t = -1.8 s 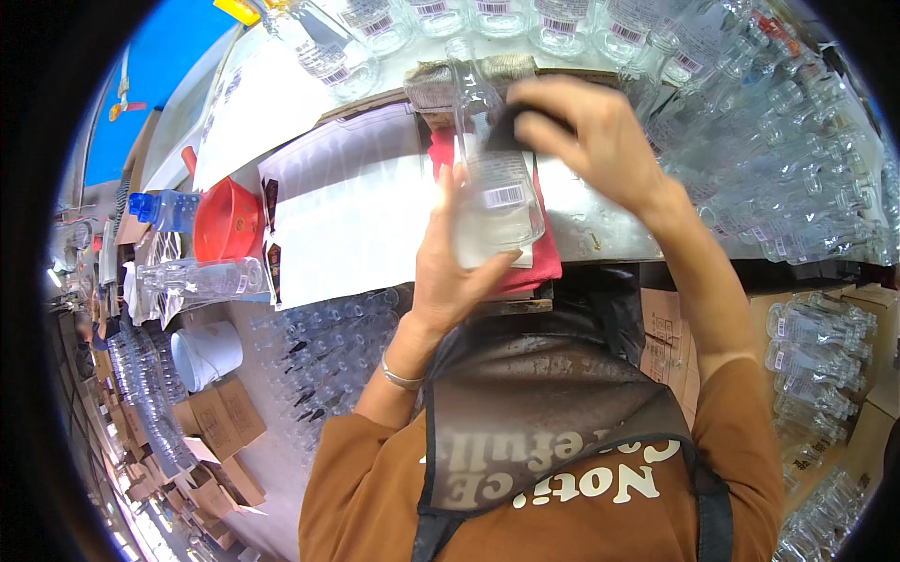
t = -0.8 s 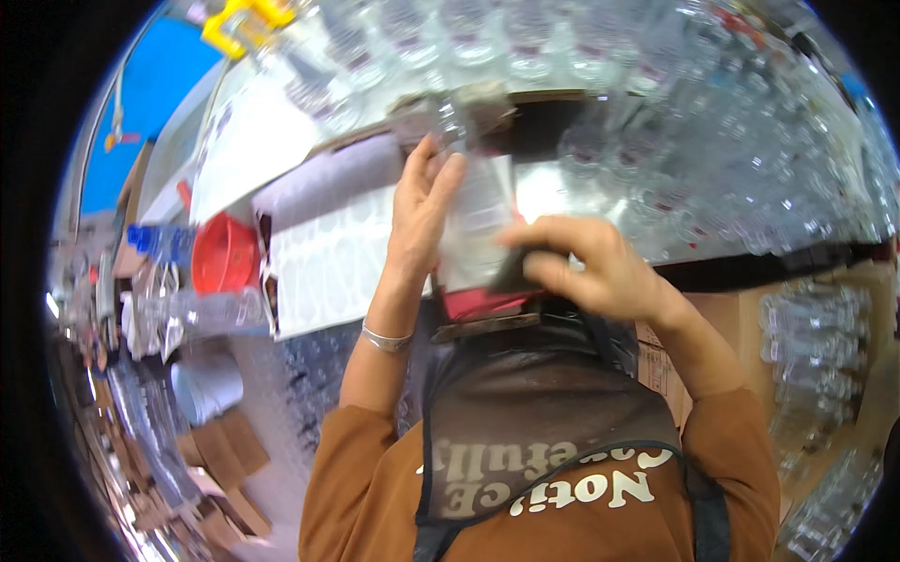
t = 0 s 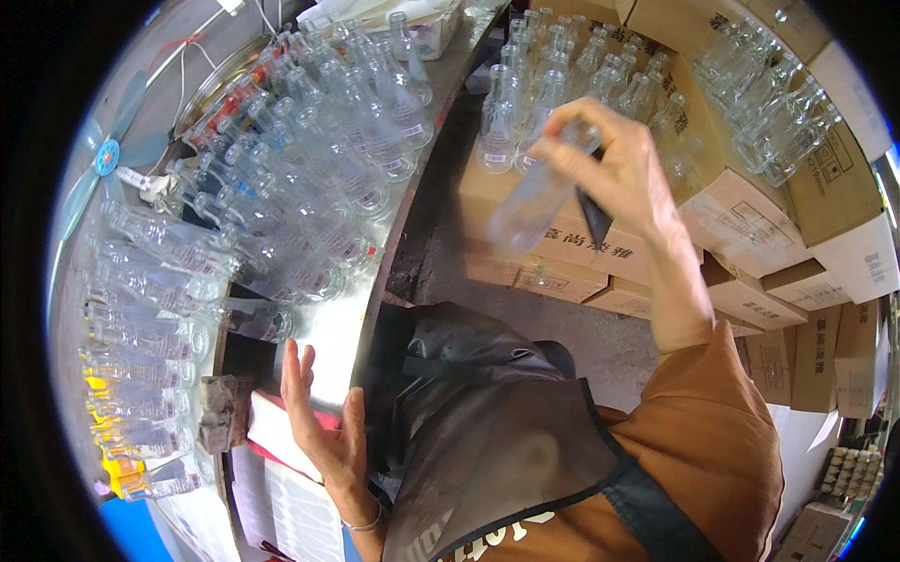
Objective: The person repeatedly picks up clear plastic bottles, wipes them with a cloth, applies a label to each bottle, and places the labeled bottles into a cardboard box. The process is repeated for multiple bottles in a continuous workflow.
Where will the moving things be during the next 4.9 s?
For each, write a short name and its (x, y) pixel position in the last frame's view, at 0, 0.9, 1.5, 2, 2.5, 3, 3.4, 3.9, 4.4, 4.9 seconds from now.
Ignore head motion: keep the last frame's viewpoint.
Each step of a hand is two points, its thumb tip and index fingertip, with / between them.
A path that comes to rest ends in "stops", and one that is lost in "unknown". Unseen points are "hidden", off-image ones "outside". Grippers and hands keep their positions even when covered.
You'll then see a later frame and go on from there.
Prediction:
clear bottle: (540, 194) (568, 141) stops
clear bottle: hidden (651, 175) (533, 244) (256, 424) (257, 435) (258, 428) stops
black scraper card: (595, 208) (663, 164) (608, 242) (329, 414) (339, 437) hidden hidden hidden hidden hidden
black and gold tie-shaped label: (269, 548) (269, 548) (269, 548) (269, 548) (269, 548) (269, 548) (269, 548) (275, 536) (278, 532) (314, 527)
left hand: (352, 385)/(288, 347) (368, 366)/(337, 334) (392, 380)/(346, 341) (264, 437)/(250, 428) (321, 437)/(255, 446) (322, 430)/(261, 440) (297, 465)/(256, 488) (284, 499)/(271, 517) (291, 504)/(276, 520) (350, 525)/(325, 523)
right hand: (538, 150)/(545, 135) (633, 113)/(652, 97) (548, 199)/(542, 186) (269, 426)/(254, 404) (297, 438)/(269, 418) (301, 421)/(275, 403) (314, 380)/(293, 372) (321, 374)/(311, 368) (322, 371)/(313, 367) (327, 365)/(318, 359)

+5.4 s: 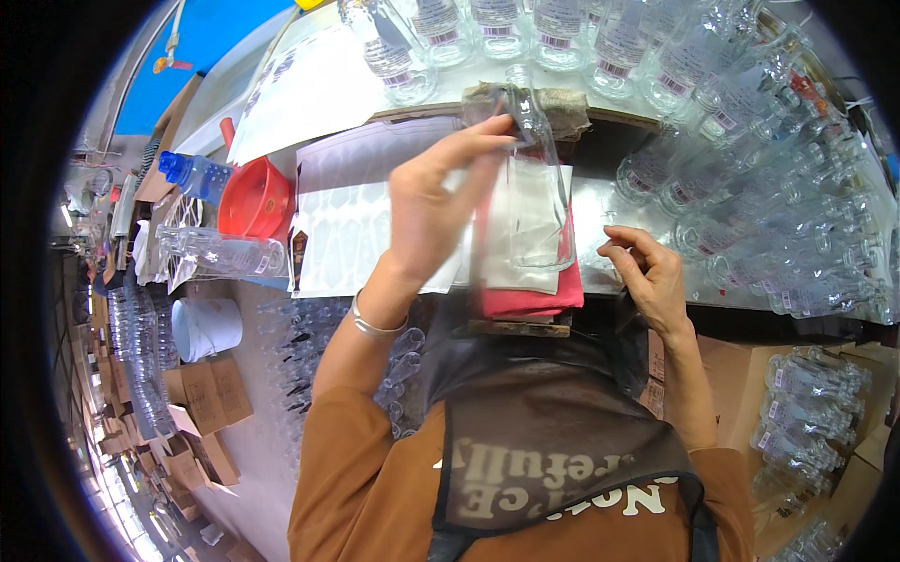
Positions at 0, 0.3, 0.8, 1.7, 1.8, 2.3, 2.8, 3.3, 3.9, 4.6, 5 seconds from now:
black scraper card: hidden hidden (599, 295) (598, 291) (597, 294) (589, 294) (589, 294) (621, 241) (550, 130) (584, 105) (592, 181)
black and gold tie-shaped label: (503, 119) (540, 178) (538, 189) (537, 195) stops
left hand: (500, 159)/(507, 140) (531, 232)/(538, 214) (545, 190)/(538, 132) (534, 209)/(497, 151) (532, 235)/(498, 168) (520, 222)/(498, 171) (523, 220)/(500, 170) (528, 223)/(503, 172) (533, 228)/(504, 179) (498, 122)/(505, 144) (524, 117)/(517, 141)
right hand: (612, 252)/(610, 234) (604, 248)/(601, 231) (553, 217)/(561, 189) (558, 220)/(553, 199) (559, 219)/(554, 201) (551, 220)/(552, 195) (552, 219)/(552, 195) (632, 177)/(600, 187) (555, 119)/(533, 95) (594, 107)/(583, 85) (591, 127)/(568, 136)

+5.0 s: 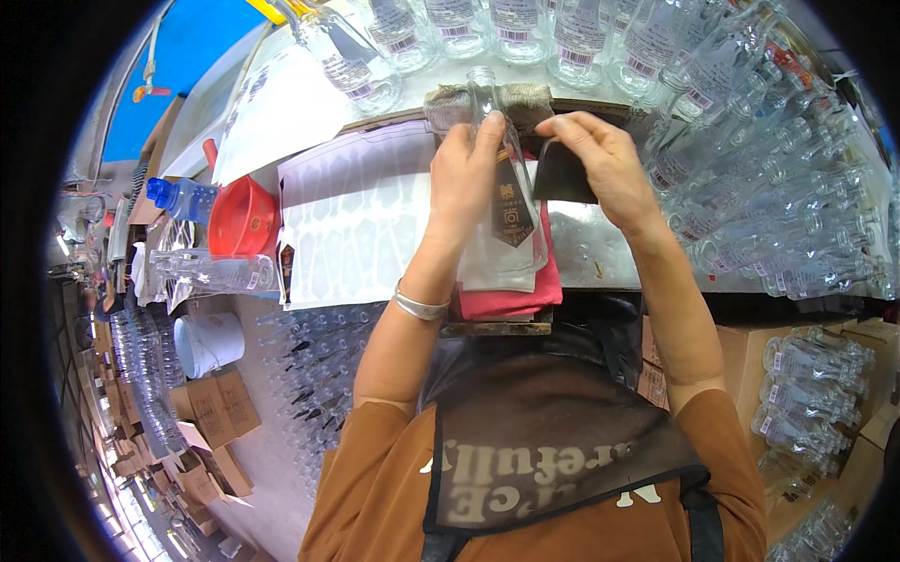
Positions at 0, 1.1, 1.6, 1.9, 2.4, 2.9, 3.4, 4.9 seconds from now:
black scraper card: (562, 174) (572, 174) (516, 115) (503, 171) (486, 254) (546, 185) (510, 133) (545, 116)
black and gold tie-shaped label: (510, 200) (514, 195) (514, 195) (517, 184) (507, 168) (503, 198) stops
left hand: (489, 115)/(487, 139) (489, 131)/(502, 140) (505, 247)/(449, 161) (515, 273)/(467, 195) (508, 273)/(442, 190) (500, 271)/(442, 192) (502, 277)/(453, 198) (477, 134)/(500, 140)
right hand: (557, 119)/(535, 131) (586, 136)/(561, 137) (528, 105)/(507, 75) (501, 259)/(480, 252) (507, 253)/(494, 241) (549, 202)/(529, 181) (516, 123)/(497, 92) (554, 108)/(546, 80)

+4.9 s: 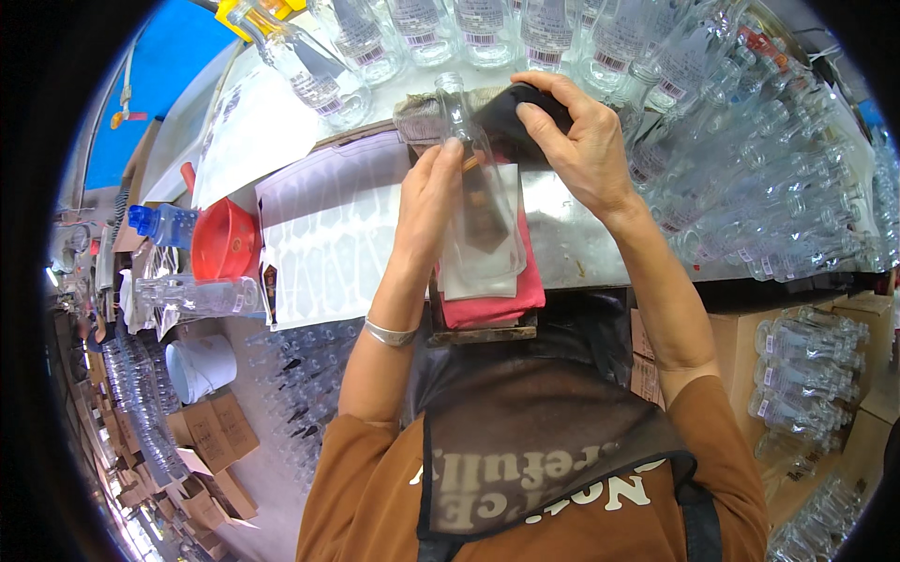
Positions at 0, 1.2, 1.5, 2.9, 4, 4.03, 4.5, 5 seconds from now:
clear bottle: (477, 190) (477, 191) (477, 192) (453, 223) (478, 199) (477, 197) (476, 195) (471, 181)
black scraper card: (515, 118) (543, 239) (563, 247) (562, 258) (563, 324) (553, 315) (537, 294) (552, 314)
black and gold tie-shaped label: (481, 205) (478, 205) (479, 206) (444, 212) (482, 205) (481, 204) (477, 200) (471, 190)
left hand: (448, 141)/(473, 145) (448, 136)/(468, 149) (467, 140)/(466, 147) (485, 288)/(427, 197) (502, 268)/(437, 189) (502, 268)/(437, 189) (498, 269)/(433, 191) (489, 267)/(443, 204)
right hand: (523, 109)/(514, 81) (518, 179)/(478, 133) (544, 186)/(530, 168) (568, 241)/(555, 223) (540, 313)/(517, 305) (540, 294)/(516, 282) (561, 283)/(537, 258) (522, 258)/(520, 227)

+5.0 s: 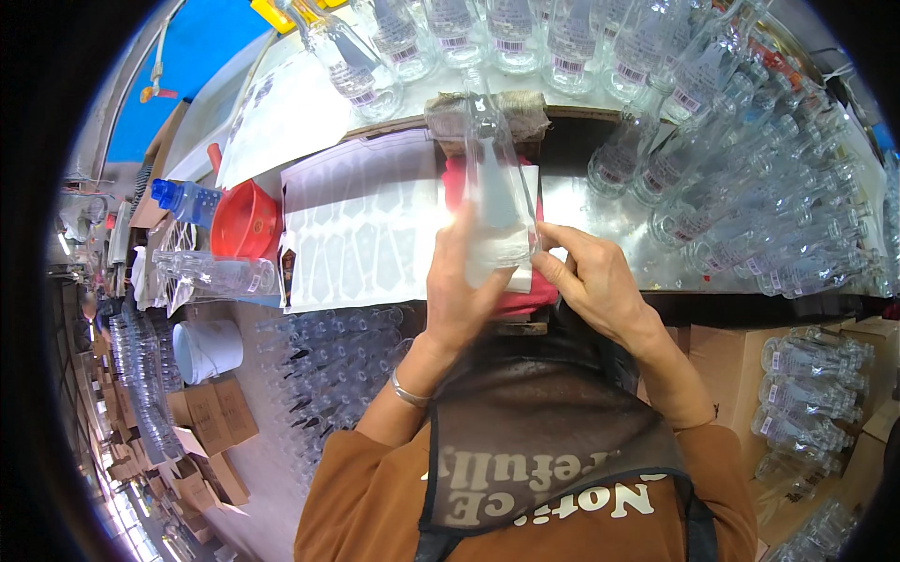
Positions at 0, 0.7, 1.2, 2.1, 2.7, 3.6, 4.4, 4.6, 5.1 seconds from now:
black scraper card: (565, 312) hidden hidden hidden hidden (575, 271) (565, 267) (564, 266) (581, 220)
clear barcode label: hidden hidden hidden (264, 145) (279, 162) (506, 198) stops
left hand: (507, 263)/(467, 198) (519, 277)/(474, 207) (290, 97)/(254, 96) (303, 137)/(280, 124) (273, 170)/(280, 161) (487, 214)/(485, 158) (500, 219)/(496, 164) unknown
right hand: (540, 255)/(540, 226) (550, 265)/(547, 228) (592, 247)/(595, 214) (590, 256)/(590, 232) (564, 284)/(570, 232) (540, 202)/(535, 179) (517, 206)/(523, 181) (516, 207)/(522, 182) (596, 185)/(575, 187)

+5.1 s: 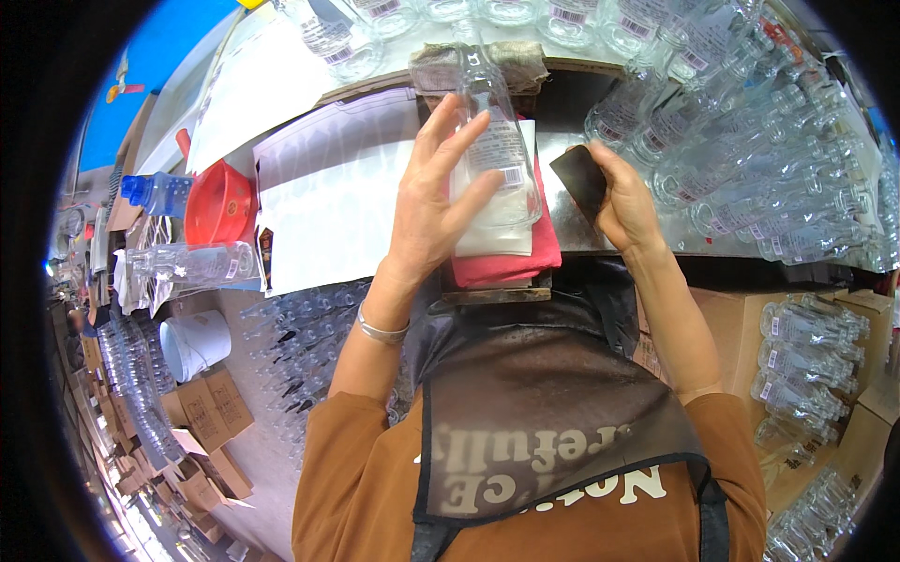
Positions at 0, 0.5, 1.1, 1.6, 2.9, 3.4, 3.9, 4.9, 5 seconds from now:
clear bottle: (496, 140) (497, 142) (499, 136) (493, 145) (486, 147) (482, 161) (640, 266) (772, 427) (771, 428)
black scraper card: (579, 178) (536, 114) (462, 241) (507, 111) (499, 232) (550, 185) (702, 342) (768, 448) (767, 451)
clear barcode label: (502, 156) (502, 158) (503, 143) (493, 159) (491, 156) (488, 170) (646, 293) (764, 427) (763, 428)
left hand: (497, 178)/(489, 118) (496, 180)/(483, 115) (514, 224)/(404, 144) (490, 230)/(409, 151) (482, 238)/(411, 158) (468, 118)/(450, 103) (608, 294)/(575, 147) (653, 292)/(687, 253) (652, 292)/(684, 255)
right hand: (595, 141)/(572, 144) (546, 103)/(534, 71) (476, 208)/(465, 197) (503, 118)/(501, 106) (508, 198)/(507, 180) (561, 185)/(534, 153) (682, 308)/(697, 240) (798, 432)/(799, 437) (799, 433)/(800, 437)

